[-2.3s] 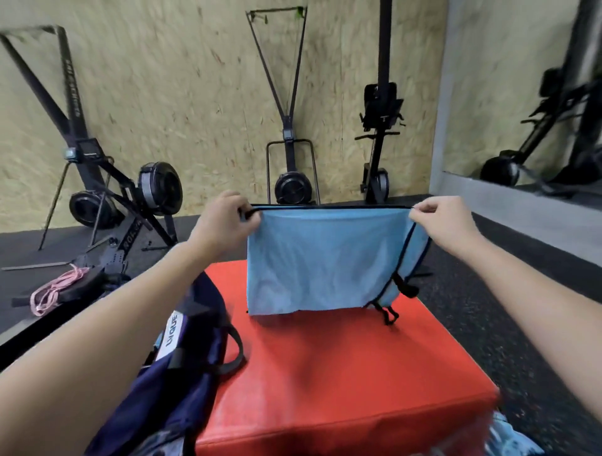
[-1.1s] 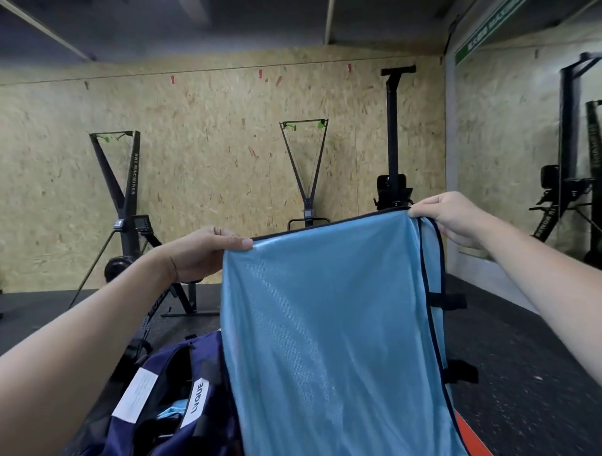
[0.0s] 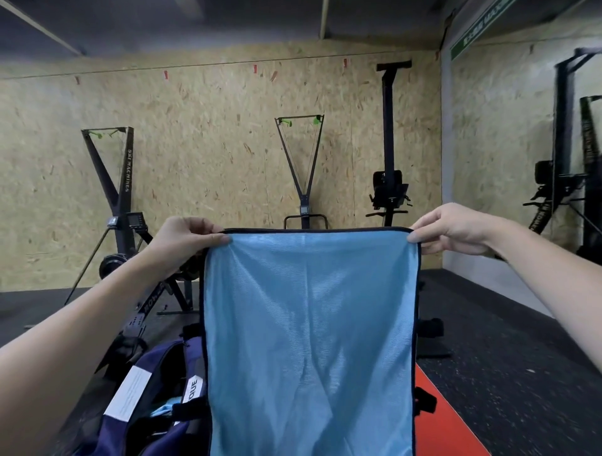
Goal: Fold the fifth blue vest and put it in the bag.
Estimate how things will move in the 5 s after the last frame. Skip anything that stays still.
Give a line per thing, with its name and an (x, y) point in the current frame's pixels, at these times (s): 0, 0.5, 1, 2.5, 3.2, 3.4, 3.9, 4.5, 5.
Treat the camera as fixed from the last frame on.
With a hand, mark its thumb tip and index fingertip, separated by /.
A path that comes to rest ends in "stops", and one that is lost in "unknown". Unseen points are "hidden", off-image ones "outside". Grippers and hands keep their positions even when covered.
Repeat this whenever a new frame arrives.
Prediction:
light blue vest with black trim: (310, 348) (327, 400) (334, 425) (336, 439) (332, 429) (332, 429) (329, 415) (331, 409) (331, 408)
left hand: (230, 240)/(223, 239) (255, 311)/(257, 303) (265, 348)/(267, 347) (261, 411)/(253, 420) (267, 391)/(265, 384) (265, 385)/(268, 380) (279, 367)/(267, 359) (290, 436)/(277, 418) outside/(271, 446)
right hand: (411, 243)/(405, 240) (401, 305)/(389, 302) (389, 344)/(391, 343) (427, 418)/(416, 413) (381, 386)/(385, 380) (382, 380)/(383, 378) (364, 361)/(376, 354) (378, 439)/(383, 413) (422, 453)/(414, 446)

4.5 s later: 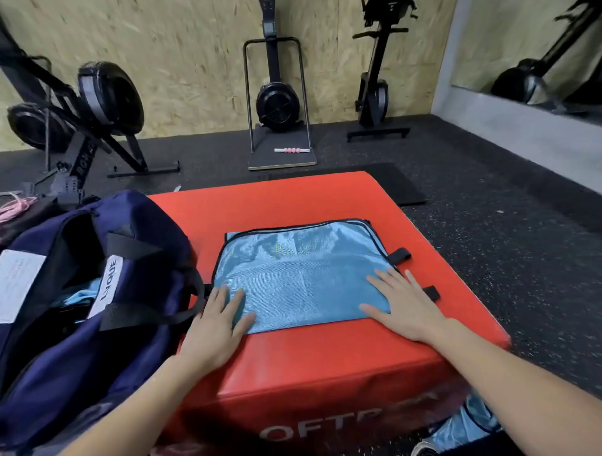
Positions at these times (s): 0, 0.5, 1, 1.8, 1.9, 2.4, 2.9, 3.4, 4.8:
light blue vest with black trim: (306, 277) (306, 277) (317, 268) (280, 295) (281, 296) (295, 308) (305, 349) (299, 315) (292, 310)
left hand: (254, 313)/(239, 289) (255, 337)/(234, 319) (249, 270)/(232, 273) (247, 349)/(242, 329) (257, 364)/(251, 346) (245, 401)/(240, 392) (227, 375)/(222, 380) (223, 284)/(224, 287) (241, 277)/(244, 273)
right hand: (362, 305)/(368, 275) (411, 312)/(403, 306) (369, 335)/(379, 337) (305, 336)/(308, 324) (330, 331)/(335, 319) (375, 380)/(374, 354) (375, 351)/(377, 353) (341, 263)/(339, 267) (281, 265)/(282, 260)

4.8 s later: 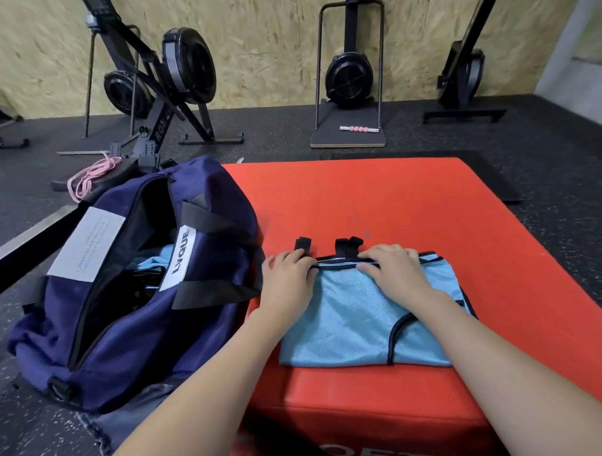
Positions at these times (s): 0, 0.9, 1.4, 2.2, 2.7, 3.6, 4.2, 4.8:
light blue vest with black trim: (367, 315) (383, 317) (394, 315) (403, 360) (414, 338) (398, 308) (397, 305) (387, 291)
left hand: (313, 267)/(316, 263) (418, 281)/(394, 259) (391, 335)/(377, 307) (342, 431)/(341, 424) (345, 310)/(344, 306) (344, 303)/(345, 304) (336, 285)/(349, 286) (377, 346)/(368, 329)
right hand: (359, 260)/(358, 254) (440, 342)/(458, 344) (437, 354)/(436, 341) (478, 449)/(477, 442) (465, 323)/(473, 329) (424, 276)/(428, 269) (415, 318)/(432, 328) (398, 340)/(398, 337)

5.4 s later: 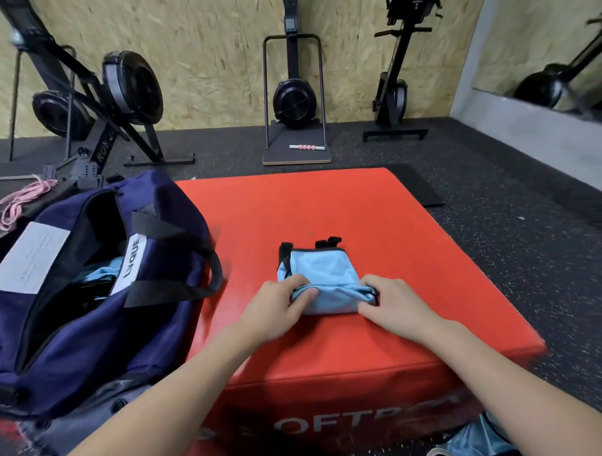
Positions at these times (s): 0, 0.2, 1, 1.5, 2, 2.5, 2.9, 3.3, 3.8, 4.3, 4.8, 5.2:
light blue vest with black trim: (323, 280) (333, 299) (330, 299) (329, 304) (328, 306) (296, 293) (174, 266) (106, 248) (103, 257) (117, 255) stops
navy duffel bag: (99, 291) (99, 291) (99, 291) (99, 291) (99, 291) (99, 291) (99, 291) (99, 291) (116, 299) (118, 291) (119, 279) (138, 297)
left hand: (312, 288)/(302, 297) (313, 283)/(308, 289) (318, 288)/(327, 288) (322, 300)/(315, 303) (312, 296)/(317, 289) (268, 308)/(276, 271) (128, 275)/(128, 260) (79, 270)/(78, 264) (69, 260)/(65, 254) (34, 250)/(38, 247) outside (14, 241)/(19, 230)
right hand: (361, 306)/(364, 301) (363, 298)/(359, 297) (344, 275)/(347, 276) (336, 294)/(348, 283) (340, 298)/(333, 281) (326, 284)/(336, 281) (193, 279)/(186, 250) (106, 252)/(114, 233) (130, 264)/(138, 263) (116, 233)/(119, 238) (98, 200)/(98, 203) (111, 223)/(127, 235)

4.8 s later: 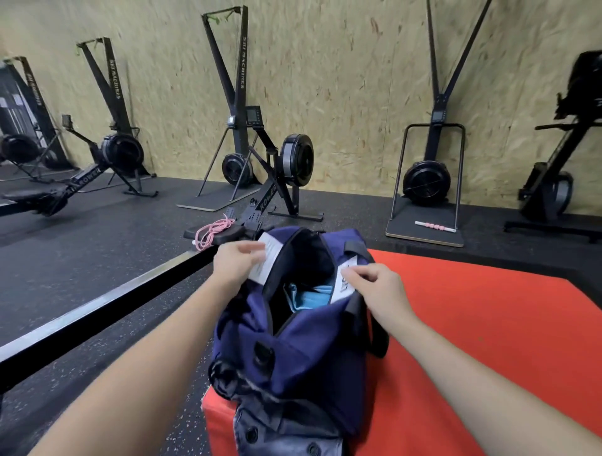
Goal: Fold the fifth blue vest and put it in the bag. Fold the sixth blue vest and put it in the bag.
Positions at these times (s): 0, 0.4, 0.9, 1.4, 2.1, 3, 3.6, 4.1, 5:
navy duffel bag: (296, 324) (303, 346) (344, 361) stops
left hand: (266, 259)/(264, 248) (270, 283)/(273, 275) (393, 310)/(381, 291) outside outside outside unknown
right hand: (343, 272)/(342, 274) (349, 293)/(354, 304) (444, 338)/(445, 340) outside outside outside unknown

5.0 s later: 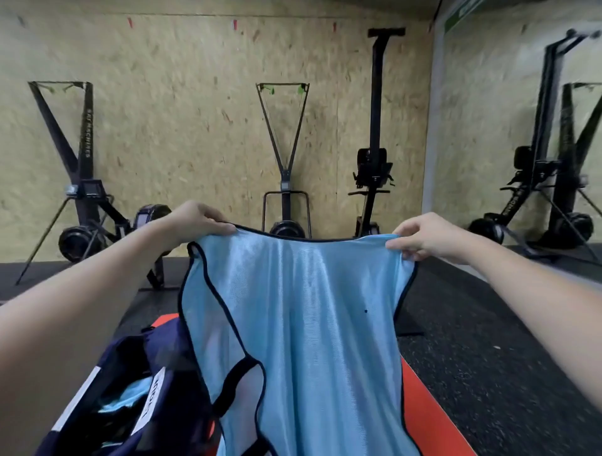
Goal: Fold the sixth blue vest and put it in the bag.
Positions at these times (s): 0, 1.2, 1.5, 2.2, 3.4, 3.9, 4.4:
light blue vest with black trim: (301, 348) (311, 420) (311, 420) (311, 423) (305, 424) (305, 427) (296, 433)
left hand: (239, 231)/(229, 234) (303, 432)/(303, 414) outside/(295, 436) outside/(261, 454) outside/(285, 453) (273, 455)/(270, 455) outside/(208, 455)
right hand: (386, 250)/(391, 249) (326, 425)/(327, 414) outside/(323, 436) (319, 450)/(318, 449) (319, 448)/(322, 447) (332, 442)/(332, 440) outside/(357, 446)

